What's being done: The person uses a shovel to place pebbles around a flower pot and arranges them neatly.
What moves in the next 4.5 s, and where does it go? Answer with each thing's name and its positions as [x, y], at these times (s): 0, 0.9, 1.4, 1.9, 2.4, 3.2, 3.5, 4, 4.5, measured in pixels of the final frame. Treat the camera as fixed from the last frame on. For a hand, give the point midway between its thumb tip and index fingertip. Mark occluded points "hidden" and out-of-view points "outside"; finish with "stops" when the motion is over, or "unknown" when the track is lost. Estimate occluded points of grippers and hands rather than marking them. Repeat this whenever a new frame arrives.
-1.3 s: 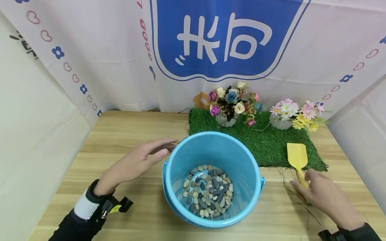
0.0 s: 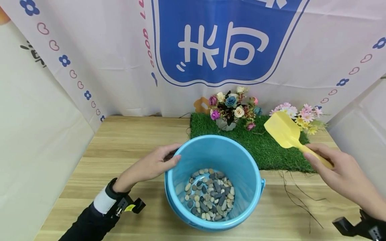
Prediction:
yellow plastic shovel: [289, 136] [226, 161] [222, 173] [220, 175] [222, 181] [222, 190] [220, 194] [216, 193] [215, 194]
light gray oval pebble: hidden hidden hidden hidden hidden [222, 216] [218, 218] [213, 218] [214, 218]
right hand: [298, 153] [243, 157] [232, 160] [226, 159] [223, 161] [225, 170] [224, 177] stops

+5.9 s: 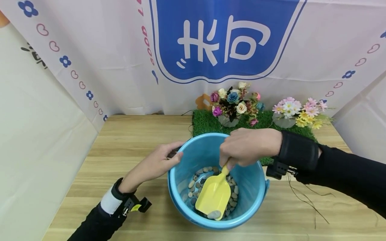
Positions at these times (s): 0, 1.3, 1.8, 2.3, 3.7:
yellow plastic shovel: [217, 189] [225, 181] [246, 166] [270, 155] [320, 147]
light gray oval pebble: [214, 215] [215, 202] [227, 183] [249, 169] [299, 144]
right hand: [227, 169] [241, 166] [261, 155] [286, 146] [333, 153]

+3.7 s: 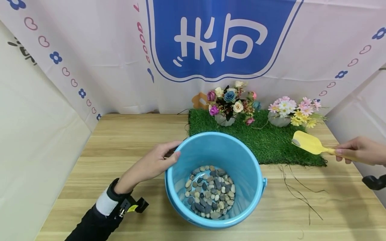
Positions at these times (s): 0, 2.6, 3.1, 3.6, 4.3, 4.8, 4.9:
yellow plastic shovel: [314, 145] hidden hidden [310, 115] [249, 139] [230, 149] [225, 151]

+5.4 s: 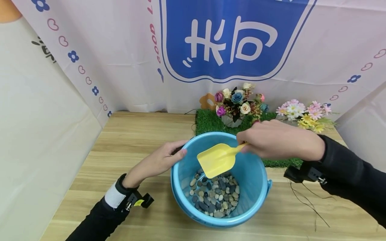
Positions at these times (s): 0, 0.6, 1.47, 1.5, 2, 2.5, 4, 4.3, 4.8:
yellow plastic shovel: [222, 157] [215, 171] [216, 185] [216, 185] [217, 184] [217, 184] [218, 188] [217, 185] [218, 191]
right hand: [237, 153] [225, 163] [220, 170] [220, 170] [216, 168] [215, 170] [220, 174] [215, 172] [222, 176]

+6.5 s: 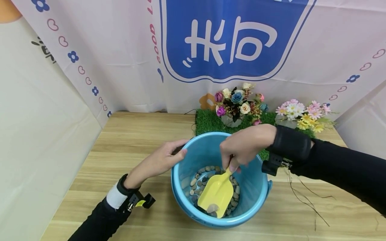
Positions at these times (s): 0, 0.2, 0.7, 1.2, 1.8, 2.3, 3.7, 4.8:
yellow plastic shovel: [219, 189] [220, 188] [222, 187] [227, 182] [245, 168] [272, 146] [316, 145] [323, 148]
beige-brown pebble: [212, 208] [213, 208] [214, 206] [216, 199] [228, 181] [254, 153] [299, 141] [306, 143]
right hand: [229, 169] [231, 171] [236, 170] [246, 167] [260, 158] [288, 141] [327, 150] [333, 154]

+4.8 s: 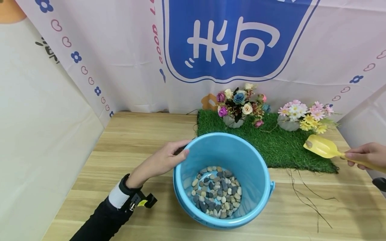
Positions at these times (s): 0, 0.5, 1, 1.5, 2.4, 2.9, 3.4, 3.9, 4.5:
yellow plastic shovel: [326, 149] [327, 149] [328, 150] [330, 150] [281, 137] [240, 153] [225, 162] [217, 175] [214, 183]

